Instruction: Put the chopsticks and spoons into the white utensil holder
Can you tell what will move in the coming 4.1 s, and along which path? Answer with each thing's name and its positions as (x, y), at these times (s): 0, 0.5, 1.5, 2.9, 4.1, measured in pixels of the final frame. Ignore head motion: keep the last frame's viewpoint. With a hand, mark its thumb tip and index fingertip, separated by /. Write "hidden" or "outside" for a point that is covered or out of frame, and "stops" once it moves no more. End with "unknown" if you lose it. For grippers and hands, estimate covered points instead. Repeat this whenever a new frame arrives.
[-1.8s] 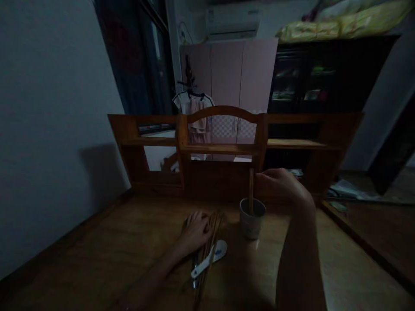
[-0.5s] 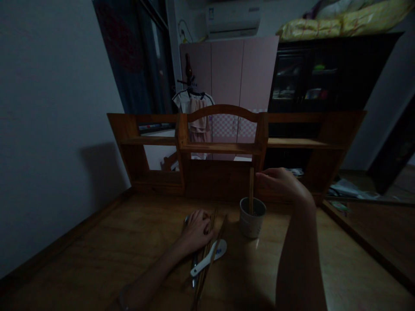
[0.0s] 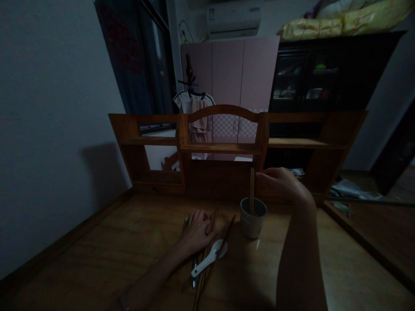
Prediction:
light wooden chopsticks: (207, 240) (207, 239) (203, 234) (203, 225) (207, 208)
left hand: (217, 232)/(209, 233) (210, 230)/(208, 232) (210, 226)/(208, 230) (206, 209)/(211, 206) (211, 212)/(216, 219)
right hand: (258, 174)/(260, 180) (257, 174)/(259, 180) (257, 174)/(258, 180) (201, 197)/(198, 196) (205, 191)/(206, 191)

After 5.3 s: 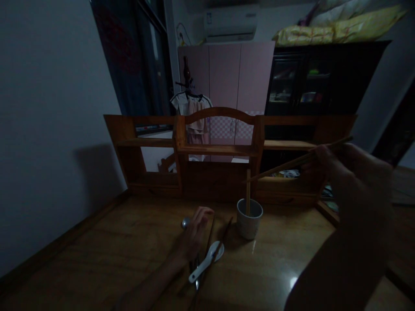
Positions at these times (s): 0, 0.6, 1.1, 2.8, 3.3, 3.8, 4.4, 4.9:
light wooden chopsticks: (297, 161) (263, 185) (256, 192) stops
dark wooden chopsticks: (215, 254) (215, 254) (215, 254) (215, 254) (214, 254) (213, 248) (199, 222) (196, 205)
left hand: (206, 216)/(214, 215) (208, 215)/(213, 214) (210, 216)/(214, 216) (215, 235)/(215, 230) (213, 232)/(216, 232) (225, 245)/(219, 238) (203, 208)/(206, 211) (193, 199)/(196, 197)
right hand: (320, 148)/(313, 153) (269, 167)/(271, 174) (260, 173)/(263, 180) unknown

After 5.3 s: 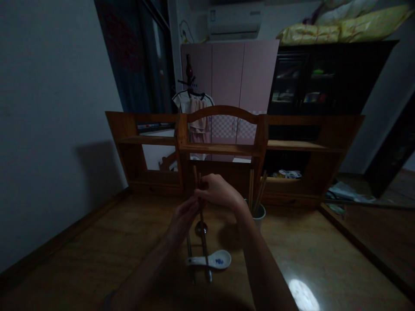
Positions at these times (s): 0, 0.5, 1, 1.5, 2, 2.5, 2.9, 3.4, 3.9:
dark wooden chopsticks: (201, 213) (212, 187) (217, 201) (220, 202) stops
left hand: (200, 204)/(203, 198) (209, 211)/(207, 209) (217, 220)/(221, 222) (219, 231)/(220, 234) (219, 229)/(219, 232) (218, 230)/(220, 234) (218, 230)/(220, 233) (220, 231)/(222, 230) (220, 235)/(221, 235)
right hand: (198, 192)/(201, 194) (212, 171)/(214, 174) (214, 185)/(215, 186) (221, 182)/(222, 184) (220, 184)/(222, 185) (221, 185)/(222, 186) (220, 183)/(222, 186) (221, 182)/(223, 187) (219, 186)/(221, 189)

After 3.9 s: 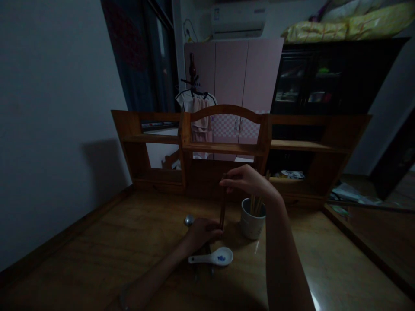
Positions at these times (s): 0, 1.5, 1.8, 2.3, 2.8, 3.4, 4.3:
dark wooden chopsticks: (222, 203) (222, 204) (223, 203) (294, 174) (274, 188) (271, 195) (276, 195)
left hand: (223, 233)/(223, 233) (223, 233)/(224, 235) (223, 232)/(225, 231) (220, 221)/(223, 222) (219, 220)/(222, 225) (219, 221)/(221, 226) (206, 219)/(205, 213)
right hand: (223, 184)/(224, 187) (221, 185)/(224, 188) (224, 181)/(225, 185) (321, 153)/(317, 156) (285, 167)/(285, 175) (278, 177)/(280, 184) (304, 152)/(303, 160)

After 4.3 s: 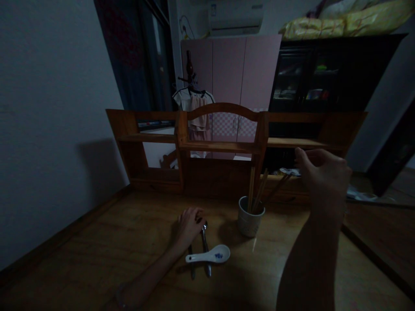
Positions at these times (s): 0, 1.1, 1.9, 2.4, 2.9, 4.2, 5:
metal spoon: (206, 246) (198, 222) (204, 207) (258, 172) (250, 189) (243, 198) (244, 199)
left hand: (203, 218)/(203, 211) (201, 204)/(201, 201) (200, 206)/(202, 192) (192, 202)/(193, 194) (195, 205)/(195, 197) (190, 220)/(195, 204) (207, 218)/(207, 212)
right hand: (299, 149)/(299, 157) (244, 164)/(247, 173) (202, 189)/(204, 191) (272, 155)/(269, 154) (251, 169)/(250, 171) (241, 185)/(244, 189) (234, 161)/(231, 170)

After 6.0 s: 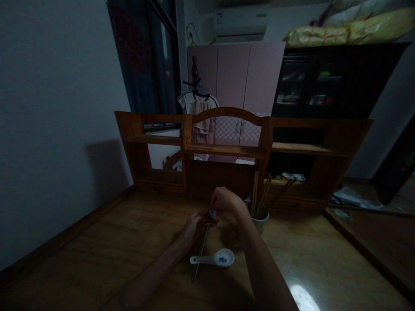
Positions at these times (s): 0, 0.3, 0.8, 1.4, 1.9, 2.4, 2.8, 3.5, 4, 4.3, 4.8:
long metal spoon: (204, 243) (209, 231) (204, 201) (287, 172) (268, 181) (253, 199) (252, 203) (249, 202) (249, 197) (249, 204) (248, 205)
left hand: (210, 217)/(215, 214) (212, 215)/(220, 214) (205, 209)/(209, 209) (203, 205)/(208, 210) (204, 209)/(207, 210) (203, 209)/(207, 211) (203, 210)/(207, 211) (208, 213)/(208, 213) (211, 215)/(205, 219) (211, 213)/(206, 216) (211, 213)/(207, 216)
right hand: (218, 208)/(213, 210) (221, 201)/(215, 202) (207, 193)/(206, 192) (304, 163)/(300, 155) (276, 170)/(271, 167) (257, 188)/(252, 186) (255, 197)/(251, 194) (256, 191)/(253, 191) (255, 183)/(253, 185) (239, 186)/(246, 194) (243, 196)/(242, 198)

